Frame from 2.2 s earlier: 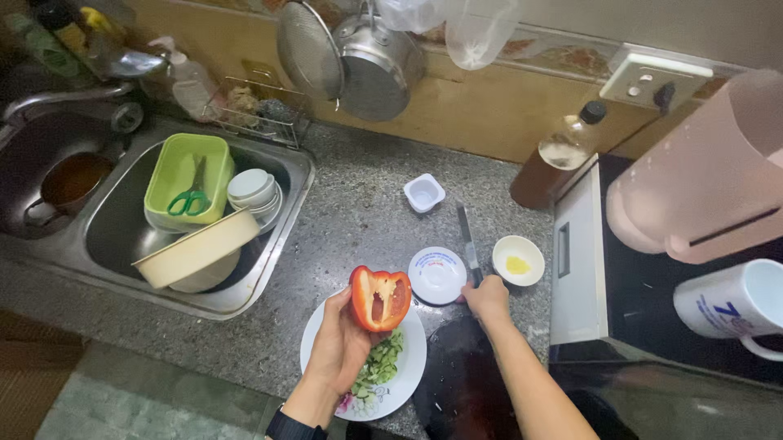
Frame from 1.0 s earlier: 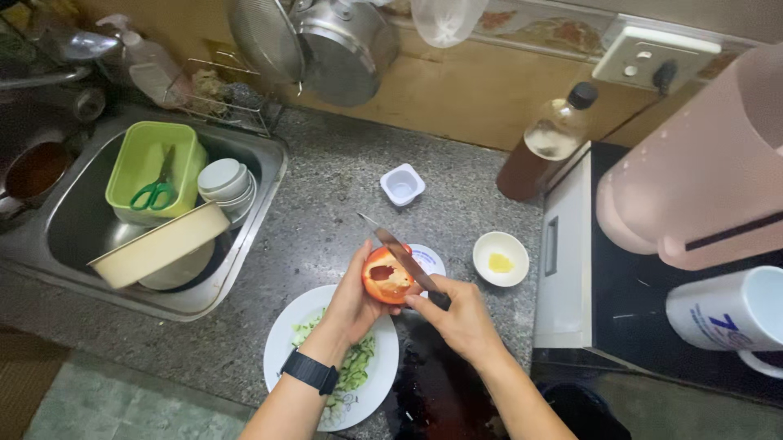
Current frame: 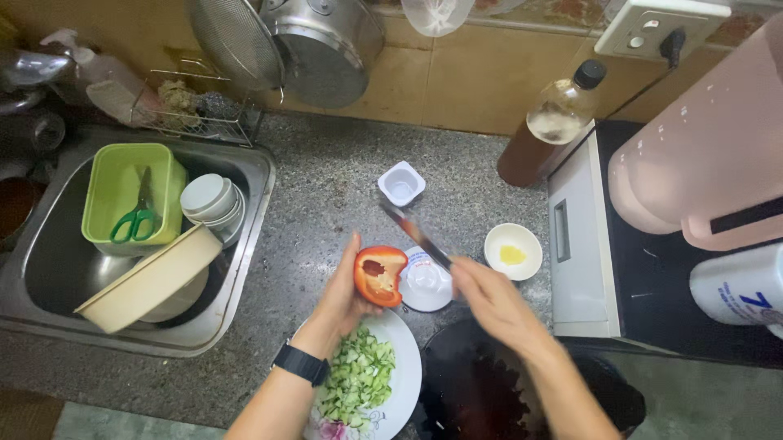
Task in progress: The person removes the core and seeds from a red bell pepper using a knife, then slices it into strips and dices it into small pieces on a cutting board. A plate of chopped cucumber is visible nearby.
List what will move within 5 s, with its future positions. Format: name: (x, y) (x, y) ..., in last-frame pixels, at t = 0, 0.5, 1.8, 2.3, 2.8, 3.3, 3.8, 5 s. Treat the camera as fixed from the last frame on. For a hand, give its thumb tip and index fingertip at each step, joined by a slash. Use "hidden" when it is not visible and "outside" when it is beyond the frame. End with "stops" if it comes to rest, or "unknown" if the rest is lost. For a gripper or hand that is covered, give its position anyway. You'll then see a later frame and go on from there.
red bell pepper half: (379, 275) (385, 275) (387, 264) (391, 268) (395, 266) (394, 267) (392, 270) (400, 275)
black-handled kitchen knife: (425, 243) (445, 273) (457, 312) (454, 314) (451, 313) (455, 318) (453, 319) (465, 309)
left hand: (353, 236)/(391, 260) (376, 234)/(399, 273) (376, 226)/(402, 250) (386, 228)/(410, 257) (385, 226)/(412, 250) (386, 228)/(410, 252) (384, 230)/(410, 251) (395, 233)/(414, 264)
right hand: (451, 270)/(446, 268) (477, 290)/(462, 270) (484, 331)/(473, 307) (485, 337)/(470, 309) (482, 337)/(469, 310) (482, 341)/(472, 314) (480, 341)/(473, 313) (482, 332)/(479, 296)

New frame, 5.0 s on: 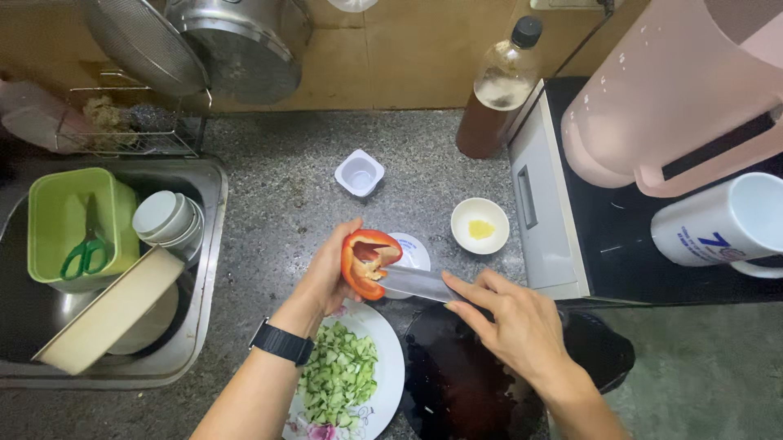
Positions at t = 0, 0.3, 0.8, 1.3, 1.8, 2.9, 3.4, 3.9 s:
red bell pepper half: (367, 262) (363, 259) (364, 261) (365, 254) (378, 253) (365, 249) (374, 255) (368, 240)
black-handled kitchen knife: (431, 286) (436, 285) (441, 279) (456, 273) (425, 201) (419, 212) (422, 208) (430, 213)
left hand: (355, 220)/(381, 249) (351, 220)/(380, 248) (357, 222)/(382, 259) (351, 225)/(376, 229) (388, 261)/(382, 224) (375, 263)/(366, 229) (382, 270)/(378, 234) (381, 255)/(365, 222)
right hand: (450, 306)/(443, 271) (461, 307)/(455, 271) (463, 299)/(457, 264) (477, 298)/(477, 266) (401, 248)/(405, 247) (404, 259)/(408, 254) (406, 253)/(408, 260) (412, 265)/(414, 260)

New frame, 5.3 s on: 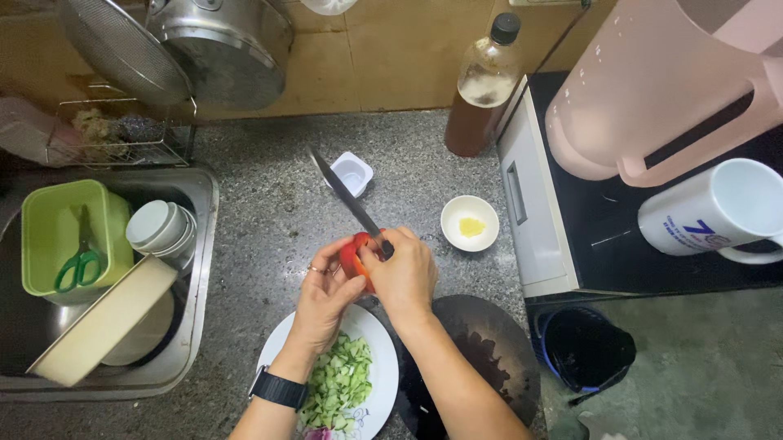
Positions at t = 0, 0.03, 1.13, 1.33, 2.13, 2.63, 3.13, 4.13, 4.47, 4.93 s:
red bell pepper half: (356, 258) (356, 258) (365, 258) (363, 258) (359, 255) (356, 251) (356, 257) (366, 261) (339, 253) (341, 259)
black-handled kitchen knife: (354, 205) (356, 205) (407, 194) (398, 251) (387, 248) (400, 229) (360, 216) (383, 218) (400, 213) (394, 226)
left hand: (363, 281)/(351, 240) (364, 282)/(351, 241) (364, 281)/(349, 241) (367, 283)/(351, 241) (367, 286)/(352, 243) (360, 279)/(342, 238) (369, 288)/(351, 244) (375, 291)/(363, 249) (319, 258)/(322, 235) (308, 247)/(331, 235)
right hand: (363, 248)/(377, 249) (364, 248)/(377, 249) (386, 251)/(388, 249) (380, 259)/(389, 256) (372, 258)/(382, 254) (395, 262)/(402, 257) (375, 255)/(386, 252) (385, 258)/(392, 257) (399, 259)/(410, 258) (398, 265)/(405, 252)

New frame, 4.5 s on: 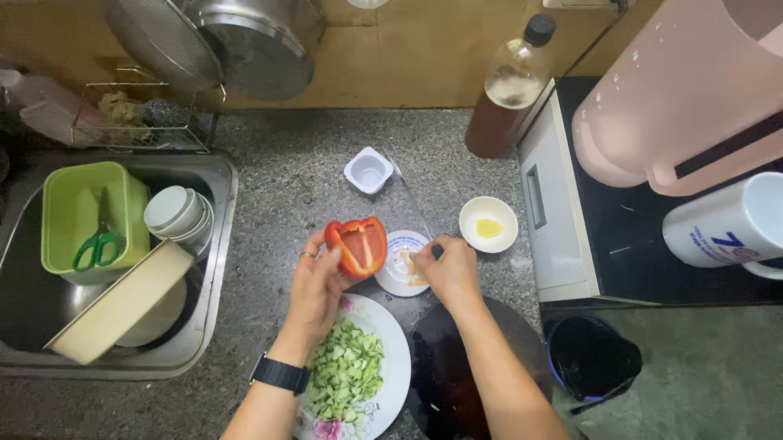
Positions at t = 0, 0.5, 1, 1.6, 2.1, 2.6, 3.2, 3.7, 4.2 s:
red bell pepper half: (357, 247) (359, 253) (350, 252) (376, 257) (393, 253) (416, 253) (390, 257) (426, 266) (472, 302)
black-handled kitchen knife: (417, 210) (411, 223) (409, 211) (435, 211) (451, 228) (477, 230) (474, 233) (502, 263) (546, 307)
left hand: (337, 251)/(341, 228) (327, 240)/(349, 229) (326, 235)/(357, 233) (346, 239)/(362, 227) (364, 239)/(376, 227) (411, 284)/(431, 252) (362, 232)/(394, 227) (395, 242)/(425, 245) (460, 300)/(457, 268)
right hand: (415, 256)/(425, 256) (414, 262)/(421, 249) (413, 258)/(415, 247) (419, 251)/(418, 249) (442, 261)/(428, 263) (463, 264)/(448, 265) (459, 267)/(446, 271) (494, 295)/(475, 298) (567, 330)/(528, 321)

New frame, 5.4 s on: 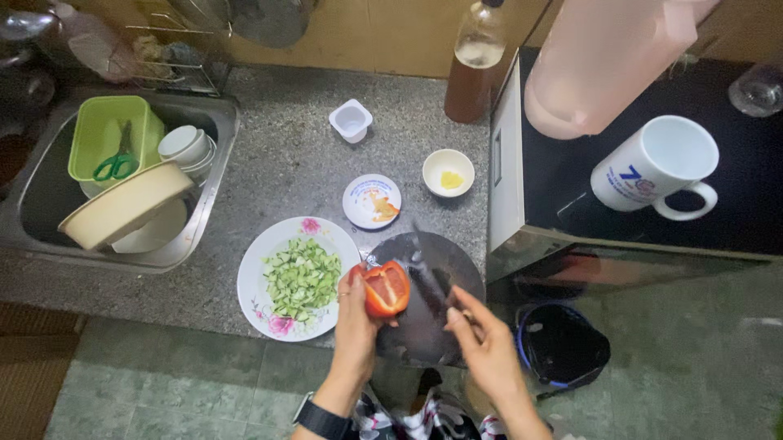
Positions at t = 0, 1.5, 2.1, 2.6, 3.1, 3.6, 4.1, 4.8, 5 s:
red bell pepper half: (383, 288) (368, 292) (378, 312) (397, 309) (370, 294) (367, 305) (385, 315) (370, 299) (370, 308)
black-handled kitchen knife: (433, 288) (389, 330) (393, 311) (419, 335) (389, 333) (387, 325) (402, 302) (393, 339) (386, 314)
left hand: (352, 279)/(364, 265) (330, 281)/(339, 273) (345, 287)/(361, 290) (369, 288)/(377, 281) (335, 288)/(344, 280) (332, 291)/(347, 290) (354, 293)/(368, 293) (333, 292)/(347, 284) (336, 293)/(350, 286)
right hand: (451, 316)/(454, 288) (417, 365)/(412, 335) (419, 343)/(414, 322) (421, 319)/(402, 333) (417, 369)/(410, 342) (412, 353)/(407, 328) (419, 323)/(408, 318) (420, 377)/(412, 349) (413, 353)/(408, 327)

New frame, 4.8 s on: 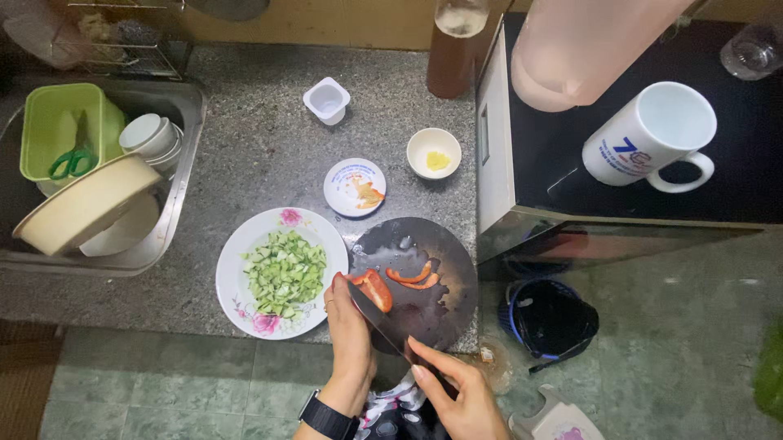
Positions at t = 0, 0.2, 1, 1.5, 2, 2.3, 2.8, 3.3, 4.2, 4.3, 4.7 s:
red bell pepper half: (372, 291) (372, 300) (369, 300) (388, 304) (399, 299) (381, 294) (373, 289) (375, 300) (400, 300) (387, 295) (374, 288)
black-handled kitchen knife: (393, 332) (388, 307) (388, 311) (415, 310) (423, 335) (421, 319) (389, 326) (387, 314) (421, 339) (417, 320) (393, 333)
left hand: (335, 281)/(350, 274) (339, 282)/(353, 276) (335, 280)/(356, 283) (357, 281)/(378, 285) (365, 279)/(386, 274) (351, 276)/(373, 272) (336, 279)/(358, 273) (339, 279)/(364, 278) (369, 277)/(394, 279) (358, 275)/(380, 273) (336, 274)/(359, 272)
right hand: (417, 373)/(411, 344) (411, 348)/(409, 322) (413, 343)/(408, 319) (429, 320)/(416, 325) (430, 324)/(420, 334) (433, 329)/(421, 329) (417, 367)/(413, 337) (412, 348)/(408, 321) (429, 320)/(414, 331) (431, 328)/(416, 325) (423, 376)/(418, 346)

